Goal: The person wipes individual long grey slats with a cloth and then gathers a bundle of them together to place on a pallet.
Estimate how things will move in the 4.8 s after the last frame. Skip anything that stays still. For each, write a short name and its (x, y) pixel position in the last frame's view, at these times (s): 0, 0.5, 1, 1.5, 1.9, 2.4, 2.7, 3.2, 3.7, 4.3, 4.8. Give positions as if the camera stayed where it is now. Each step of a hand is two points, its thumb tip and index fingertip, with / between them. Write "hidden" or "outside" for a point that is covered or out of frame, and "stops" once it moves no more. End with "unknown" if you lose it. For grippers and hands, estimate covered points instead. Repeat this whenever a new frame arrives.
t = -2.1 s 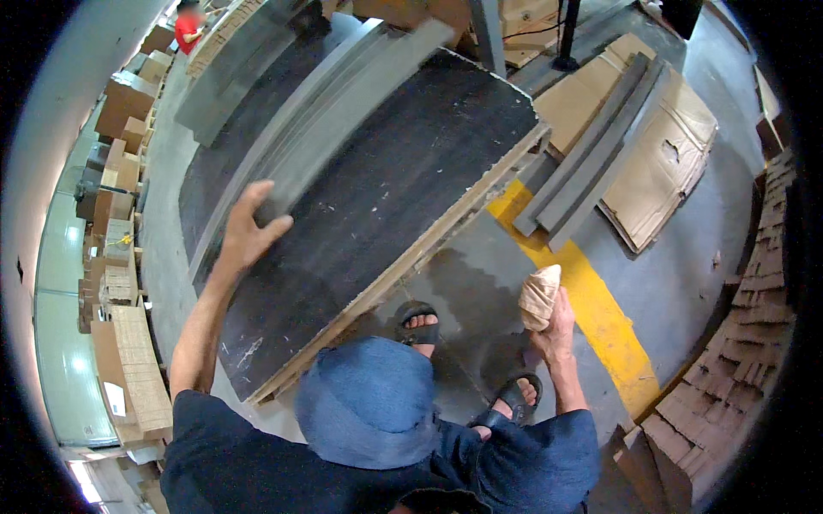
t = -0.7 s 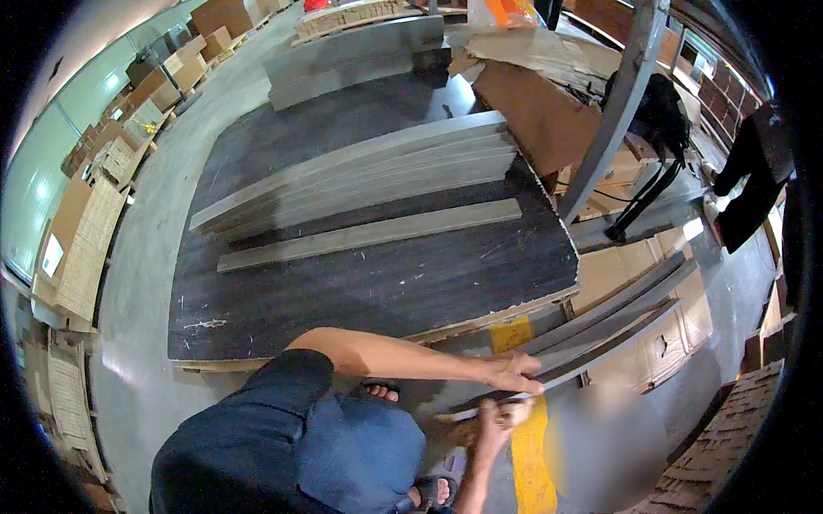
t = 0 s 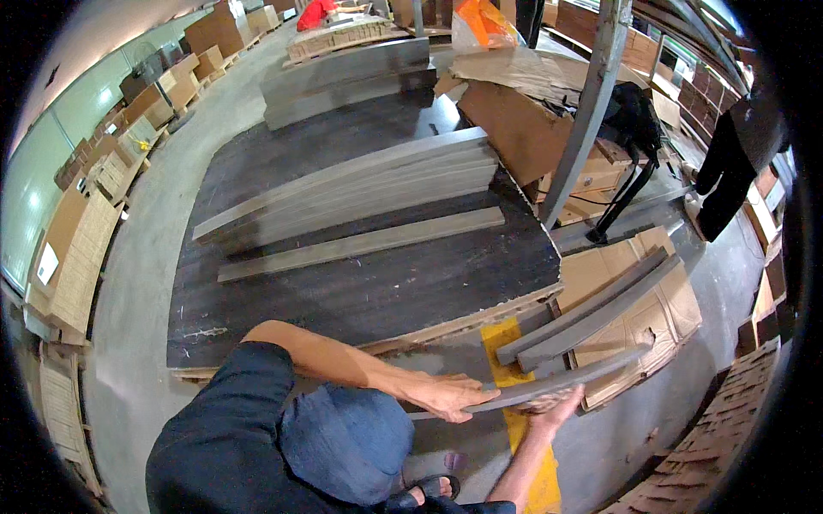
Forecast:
beige cloth: (540, 403) (523, 365) (645, 403) (635, 396) (586, 391) (602, 384) (555, 389) (641, 408) (645, 364) (494, 370) (609, 400)
long grey slat: (534, 389) (573, 412) (495, 391) (502, 391) (599, 393) (522, 210) (472, 341) (539, 376) (536, 400) (567, 381) (551, 403)
left hand: (467, 415)/(498, 389) (461, 403)/(487, 389) (362, 382)/(393, 360) (421, 401)/(453, 370) (479, 426)/(518, 384) (514, 412)/(541, 402) (449, 351)/(487, 326) (409, 377)/(416, 367) (400, 406)/(402, 397) (440, 383)/(468, 366) (450, 399)/(495, 377)
right hand: (585, 388)/(574, 375) (515, 386)/(533, 368) (650, 405)/(652, 402) (629, 393)/(635, 384) (617, 402)/(617, 376) (581, 393)/(598, 381) (550, 400)/(559, 387) (623, 405)/(635, 397) (629, 376)/(636, 365) (498, 395)/(513, 361) (644, 402)/(635, 386)

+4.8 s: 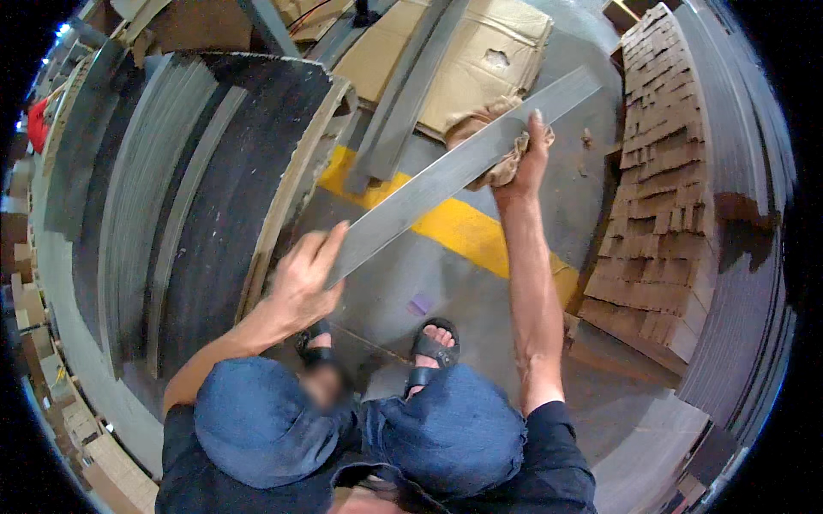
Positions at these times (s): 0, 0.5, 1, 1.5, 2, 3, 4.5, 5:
beige cloth: (495, 141) (356, 133) (461, 173) (488, 171) (407, 184) (423, 209) (388, 264) (323, 211)
long grey slat: (418, 195) (250, 113) (256, 185) (190, 188) (127, 245) (177, 206) stops
long grey slat: (414, 84) (414, 84) (414, 84) (414, 84) (414, 84) (414, 84) hidden (348, 164)
left hand: (336, 275)/(341, 222) (271, 205)/(243, 97) (144, 198)/(165, 161) (122, 189)/(148, 177) (76, 229)/(91, 228) (163, 294)/(146, 275) (400, 199)/(395, 196) (331, 257)/(330, 245)
right hand: (537, 117)/(513, 109) (364, 173)/(370, 139) (458, 190)/(457, 171) (459, 179)/(466, 159) (400, 194)/(400, 166) (412, 193)/(419, 186) (374, 248)/(381, 228) (342, 228)/(327, 189)

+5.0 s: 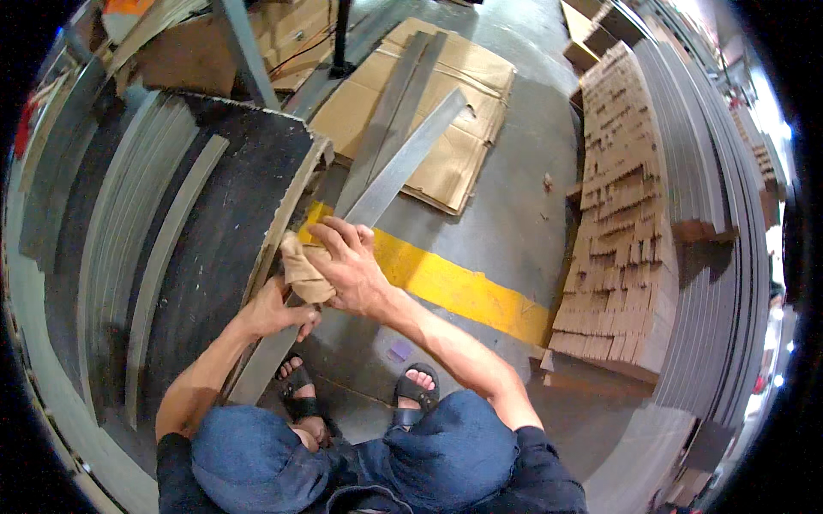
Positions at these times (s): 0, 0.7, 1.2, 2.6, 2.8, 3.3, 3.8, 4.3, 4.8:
beige cloth: (306, 270) (342, 226) (395, 217) (351, 213) (316, 256) (524, 177) (446, 181) (346, 274) (510, 195)
long grey slat: (341, 234) (348, 263) (382, 262) (286, 219) (400, 248) (347, 294) (363, 288) (398, 269) (355, 291)
left hand: (315, 313)/(313, 302) (305, 342)/(305, 330) (296, 332)/(297, 291) (307, 305)/(328, 278) (240, 303)/(244, 245) (279, 359)/(276, 336) (302, 365)/(303, 346) (304, 366)/(305, 348) (259, 351)/(262, 317)
right hand: (323, 285)/(309, 249) (359, 249)/(355, 227) (398, 238)/(397, 224) (368, 247)/(361, 213) (351, 257)/(341, 244) (489, 187)/(496, 175) (456, 198)/(458, 178) (364, 276)/(361, 250) (497, 206)/(497, 190)

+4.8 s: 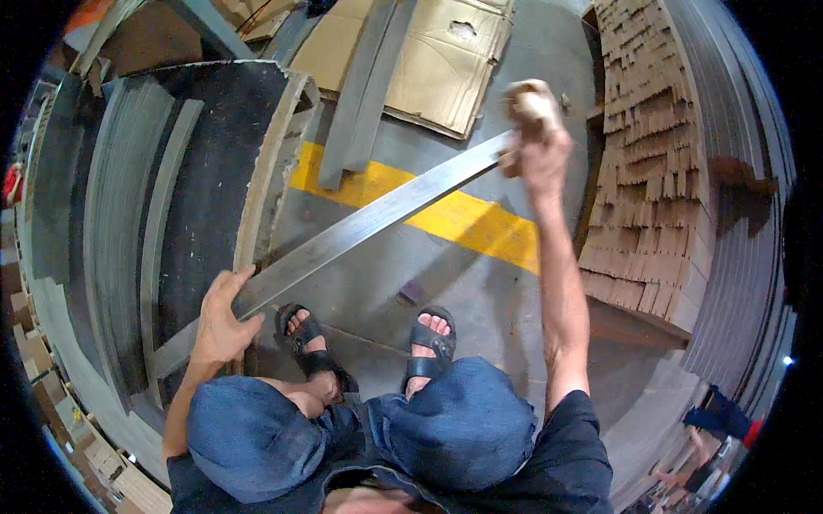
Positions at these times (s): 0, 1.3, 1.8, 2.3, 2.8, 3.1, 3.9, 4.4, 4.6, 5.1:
beige cloth: (527, 113) (456, 170) (442, 187) (432, 248) (381, 186) (392, 94) (549, 60) (332, 188) (349, 191) (368, 281)
long grey slat: (347, 235) (144, 240) (149, 245) stops
thin bundle of grey slats: (377, 84) (377, 84) (377, 84) (377, 84) (371, 85) (406, 122) (360, 214) (274, 245) (280, 245) (256, 204)
left hand: (259, 310)/(258, 274) (163, 367)/(142, 352) (166, 321)/(141, 299) (360, 177)/(339, 139) (353, 234)/(352, 215) (321, 315)/(337, 286) (289, 326)/(295, 316) (295, 144)/(332, 169) (297, 122)/(349, 158) (316, 129)/(310, 87)
right hand: (513, 126)/(511, 108) (450, 167)/(452, 168) (442, 198)/(436, 191) (427, 244)/(430, 238) (376, 219)/(378, 183) (393, 116)/(382, 95) (548, 50)/(559, 37) (327, 223)/(310, 188) (328, 239)/(307, 211) (388, 297)/(366, 278)

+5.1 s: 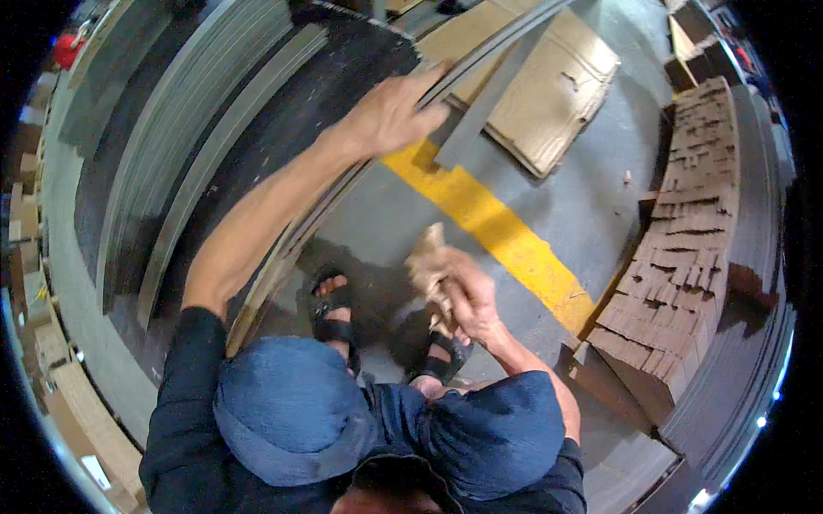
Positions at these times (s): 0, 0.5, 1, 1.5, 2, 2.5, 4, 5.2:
beige cloth: (431, 267) (493, 148) (544, 146) (561, 170) (449, 174) (537, 215) (537, 197) (474, 195)
thin bundle of grey slats: (375, 154) (434, 203) (429, 205) (410, 221) (395, 195) (601, 148) (413, 227) (222, 135)
left hand: (449, 114)/(451, 75) (351, 246)/(355, 214) (348, 258)/(351, 219) (323, 261)/(333, 226) (350, 226)/(386, 172) (476, 258)/(480, 184) (312, 302)/(309, 305) (190, 217)/(177, 181)
right hand: (441, 288)/(432, 264) (501, 174)/(501, 150) (556, 171)/(552, 147) (557, 199)/(549, 168) (459, 194)/(453, 165) (575, 153)/(575, 127) (571, 172)/(552, 159) (465, 163)/(469, 162)

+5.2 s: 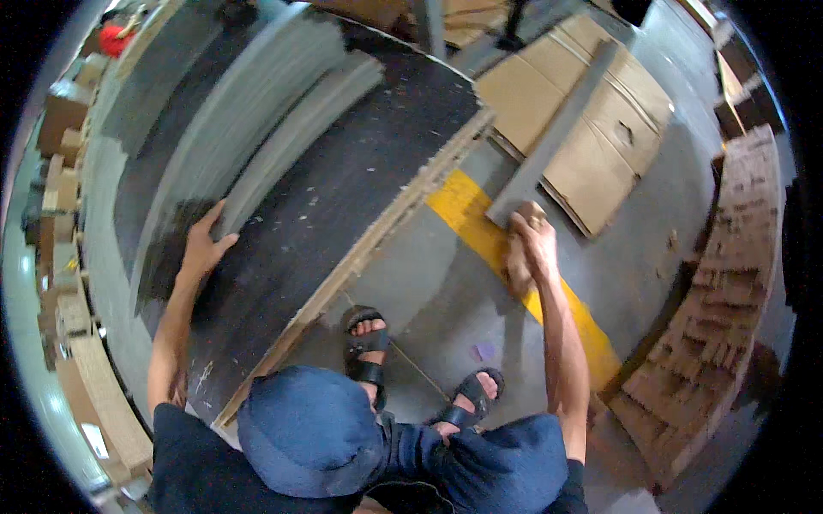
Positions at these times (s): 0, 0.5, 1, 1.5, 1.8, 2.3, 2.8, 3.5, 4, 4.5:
beige cloth: (521, 251) (509, 235) (521, 244) (551, 261) (510, 293) (649, 200) (527, 218) (659, 239) (560, 215) (580, 257)
long grey slat: (556, 132) (556, 132) (557, 118) (536, 264) (518, 249) (516, 271) (519, 265) (587, 279) (443, 150) (407, 212)
left hand: (232, 240)/(221, 201) (398, 233)/(404, 194) (501, 212)/(493, 172) (449, 335)/(457, 305) (454, 304)/(453, 289) (367, 335)/(376, 310) (398, 331)/(402, 307) (413, 343)/(424, 307) (463, 273)/(457, 148) (236, 153)/(249, 143)
right hand: (516, 218)/(520, 215) (498, 206)/(501, 207) (538, 219)/(529, 213) (553, 242)/(547, 237) (523, 265)/(510, 262) (647, 212)/(652, 195) (527, 236)/(526, 217) (713, 259)/(694, 207) (529, 259)/(571, 207) (572, 270)/(588, 258)

